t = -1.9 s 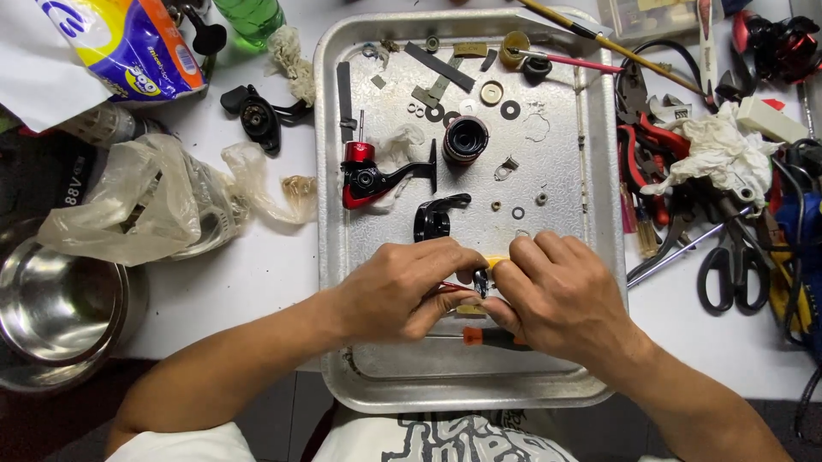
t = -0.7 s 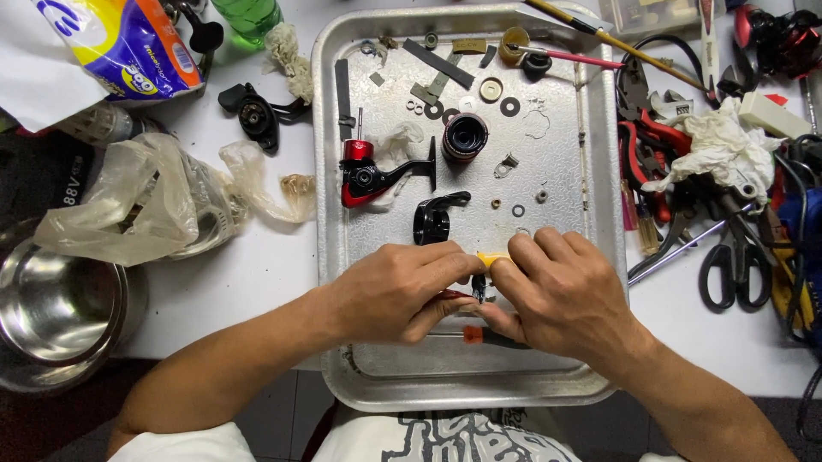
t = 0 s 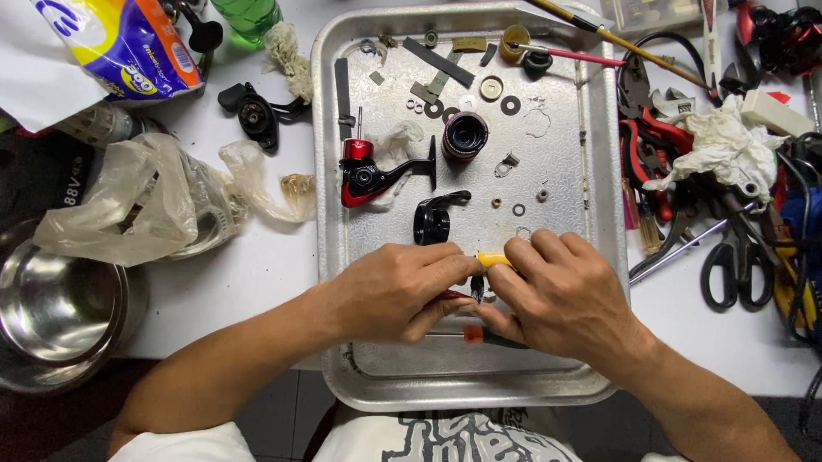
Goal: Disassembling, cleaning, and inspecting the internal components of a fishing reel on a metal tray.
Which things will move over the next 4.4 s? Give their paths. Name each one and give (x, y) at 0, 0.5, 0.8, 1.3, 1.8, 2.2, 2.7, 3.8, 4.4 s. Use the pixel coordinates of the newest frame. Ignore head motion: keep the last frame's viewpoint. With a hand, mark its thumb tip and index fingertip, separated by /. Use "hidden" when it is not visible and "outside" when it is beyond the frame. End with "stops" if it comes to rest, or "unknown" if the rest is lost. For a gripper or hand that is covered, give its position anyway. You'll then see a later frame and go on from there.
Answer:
black reel bail arm with red wire: (474, 289) (474, 286) (474, 285) (482, 283) (485, 283) (484, 280) (480, 276) stops
left hand: (474, 297)/(477, 279) (473, 295)/(481, 274) (473, 295)/(481, 271) (481, 299)/(496, 263) (476, 295)/(494, 263) (476, 292)/(493, 259) (478, 291)/(491, 258) (476, 283)/(489, 255) (475, 286)/(491, 249)
right hand: (471, 302)/(509, 283) (474, 301)/(507, 283) (473, 297)/(510, 281) (489, 308)/(517, 282) (489, 310)/(511, 291) (487, 305)/(512, 286) (484, 299)/(513, 282) (479, 290)/(512, 282) (507, 233)/(515, 235)

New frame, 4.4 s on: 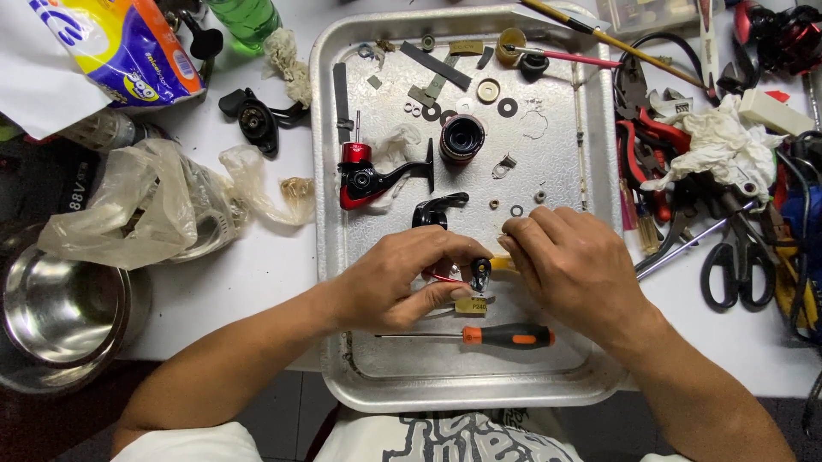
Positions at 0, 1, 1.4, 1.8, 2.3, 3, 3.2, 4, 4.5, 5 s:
black reel bail arm with red wire: (475, 275) (466, 254) (470, 272) (467, 266) (470, 275) (473, 280) (474, 276) (473, 271) stops
small olive-brown sandpaper piece: (470, 305) (460, 306) (474, 295) (488, 285) (486, 279) hidden hidden (483, 274) hidden hidden
left hand: (470, 287)/(486, 251) (463, 271)/(474, 227) (471, 292)/(481, 243) (471, 285)/(475, 239) (475, 289)/(477, 251) (480, 296)/(487, 257) (481, 293)/(489, 254) (478, 286)/(484, 249) stops
right hand: (503, 234)/(512, 236) (460, 317)/(474, 304) (465, 302)/(469, 291) (503, 292)/(499, 285) (488, 281)/(488, 287) (492, 279)/(494, 299) (492, 281)/(490, 297) (487, 280)/(498, 301) (491, 272)/(492, 295) (491, 268)/(502, 301)

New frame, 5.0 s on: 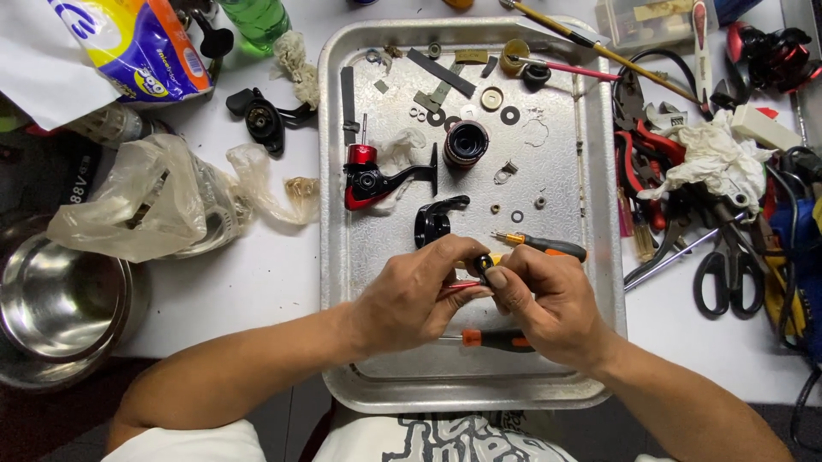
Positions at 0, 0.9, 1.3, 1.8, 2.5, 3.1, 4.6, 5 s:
small olive-brown sandpaper piece: hidden (490, 275) (505, 273) (497, 271) (493, 268) (494, 266) (494, 266) (529, 260)
left hand: (481, 287)/(485, 253) (476, 281)/(479, 240) (477, 279)/(480, 235) (472, 275)/(475, 236) (483, 289)/(487, 253) stops
right hand: (495, 269)/(505, 302) (496, 272)/(504, 307) (516, 267)/(500, 284) (507, 275)/(498, 273) (503, 273)/(506, 261) (499, 277)/(508, 263) (502, 278)/(507, 264) (534, 266)/(540, 253)

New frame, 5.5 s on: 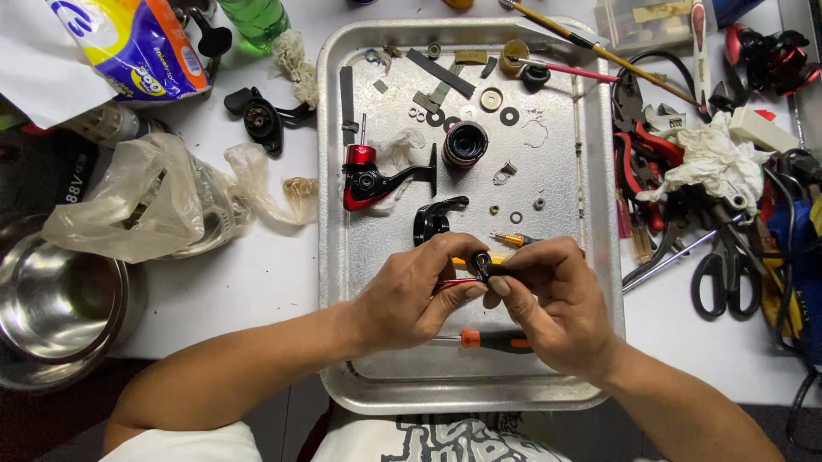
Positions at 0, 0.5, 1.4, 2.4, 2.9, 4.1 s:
right hand: (503, 283)/(508, 263) (494, 274)/(504, 298) (499, 270)/(505, 295) (497, 270)/(499, 296) (495, 268)/(501, 297) (509, 271)/(510, 295)

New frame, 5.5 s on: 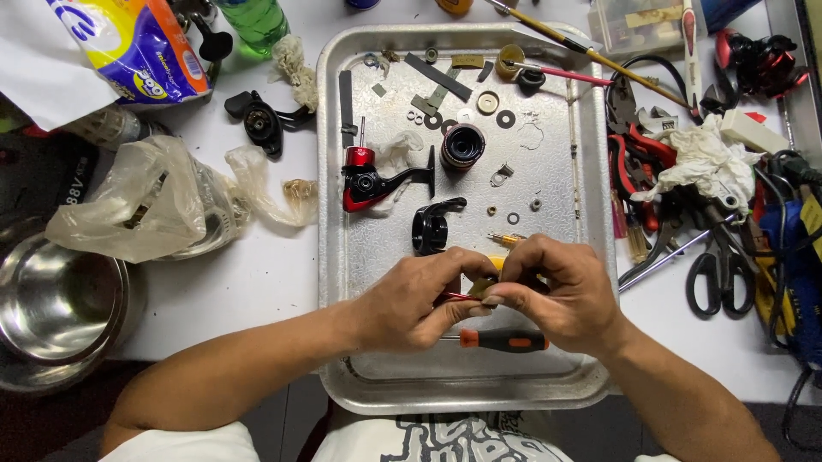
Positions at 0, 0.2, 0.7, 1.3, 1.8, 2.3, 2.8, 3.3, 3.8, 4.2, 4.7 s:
black reel bail arm with red wire: (473, 294) (474, 295) (475, 295) (478, 296) (478, 296) (476, 293) (472, 279) (468, 264) (470, 267) (472, 270) (470, 274)
small olive-brown sandpaper piece: (482, 286) (484, 283) (486, 285) (536, 256) (489, 288) (484, 279) (514, 254) (493, 272) stops
left hand: (483, 301)/(495, 269) (482, 303)/(496, 271) (481, 303)/(494, 271) (476, 308)/(488, 267) (481, 303)/(495, 268) (482, 299)/(495, 267) (474, 301)/(479, 259) (473, 282)/(473, 247) (465, 277)/(477, 253) (471, 287)/(476, 265) (471, 288)/(475, 271)
right hand: (491, 289)/(506, 285) (491, 288)/(508, 283) (494, 288)/(508, 284) (546, 256)/(553, 250) (495, 293)/(504, 288) (495, 289)/(505, 285) (528, 266)/(541, 261) (492, 281)/(495, 270) (491, 283)/(492, 284) (491, 281)/(496, 282) (490, 282)/(499, 285)

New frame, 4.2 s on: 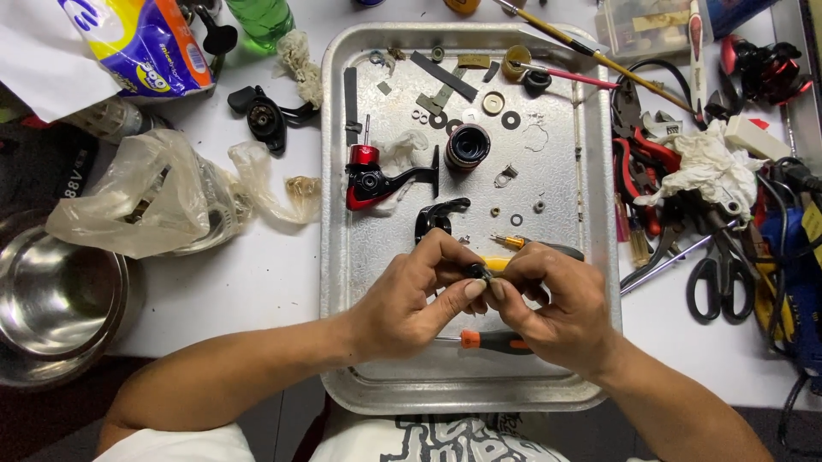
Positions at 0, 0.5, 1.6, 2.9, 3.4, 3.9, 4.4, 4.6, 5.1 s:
black reel bail arm with red wire: (478, 272) (476, 276) (476, 279) (476, 279) (484, 291) (479, 285) (480, 282) (476, 276) (476, 275)
left hand: (477, 288)/(482, 266) (476, 289)/(480, 273) (473, 281)/(484, 261) (478, 296)/(496, 262) (481, 303)/(501, 265) (476, 292)/(500, 243) (478, 292)/(501, 242) (473, 287)/(495, 236) (473, 282)/(494, 232)
right hand: (497, 283)/(501, 284) (496, 284)/(504, 287) (513, 284)/(511, 274) (497, 297)/(496, 266) (505, 281)/(509, 253) (493, 292)/(493, 283) (492, 295)/(495, 280) (498, 291)/(497, 277) (502, 290)/(503, 275)

